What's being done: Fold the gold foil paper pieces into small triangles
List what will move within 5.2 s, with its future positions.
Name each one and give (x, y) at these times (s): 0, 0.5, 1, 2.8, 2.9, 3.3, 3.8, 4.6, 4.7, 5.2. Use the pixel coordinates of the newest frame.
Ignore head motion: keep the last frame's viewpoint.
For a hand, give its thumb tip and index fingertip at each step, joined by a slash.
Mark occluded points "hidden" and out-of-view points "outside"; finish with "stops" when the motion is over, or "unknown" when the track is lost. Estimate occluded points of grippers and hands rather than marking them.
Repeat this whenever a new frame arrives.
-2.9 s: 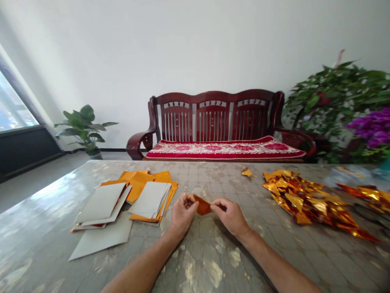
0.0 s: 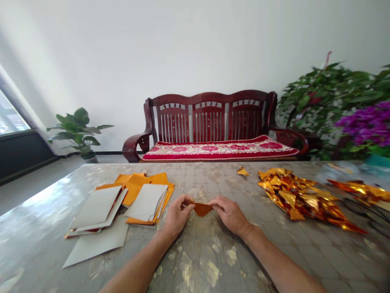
left hand: (192, 205)/(193, 204) (195, 210)/(198, 211) (195, 212)/(198, 213) unknown
right hand: (214, 205)/(208, 206) (217, 207)/(207, 208) (217, 208)/(207, 210) (211, 210)/(204, 212) (210, 211)/(204, 212) (208, 211)/(208, 214) (209, 211)/(207, 215) (208, 212)/(204, 214) stops

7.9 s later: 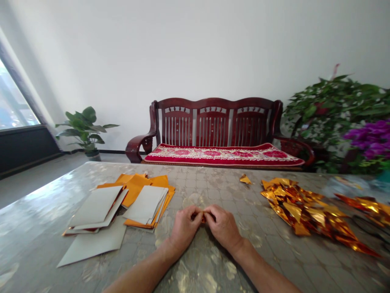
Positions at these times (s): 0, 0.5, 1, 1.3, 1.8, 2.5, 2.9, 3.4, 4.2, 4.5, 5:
folded gold foil paper piece: (203, 218) (200, 213) (203, 211) (205, 213) (204, 213) (203, 212) (204, 209) (204, 207) (207, 211) (208, 209) (202, 207)
left hand: (200, 213)/(203, 219) (197, 208)/(197, 211) (194, 216)/(202, 212) (199, 217)/(207, 217) (201, 216)/(205, 219) (201, 215)/(206, 218) (201, 213)/(204, 214) (197, 210)/(202, 204) (199, 217)/(208, 206) (200, 215)/(208, 205) (196, 206)/(193, 200)
right hand: (208, 212)/(204, 216) (207, 218)/(201, 216) (212, 214)/(206, 215) (211, 215)/(204, 215) (209, 216)/(202, 216) (208, 216)/(201, 216) (208, 213)/(201, 213) (209, 208)/(204, 207) (209, 208)/(206, 212) (209, 209)/(207, 213) (221, 210)/(209, 204)

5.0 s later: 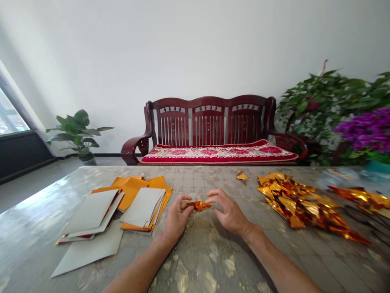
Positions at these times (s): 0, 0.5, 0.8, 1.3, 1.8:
left hand: (193, 205)/(191, 200) (194, 211)/(198, 209) (193, 215)/(197, 216) stops
right hand: (218, 209)/(206, 203) (209, 209)/(205, 211) (210, 211)/(206, 214) (208, 216)/(204, 217) (207, 215)/(203, 217)

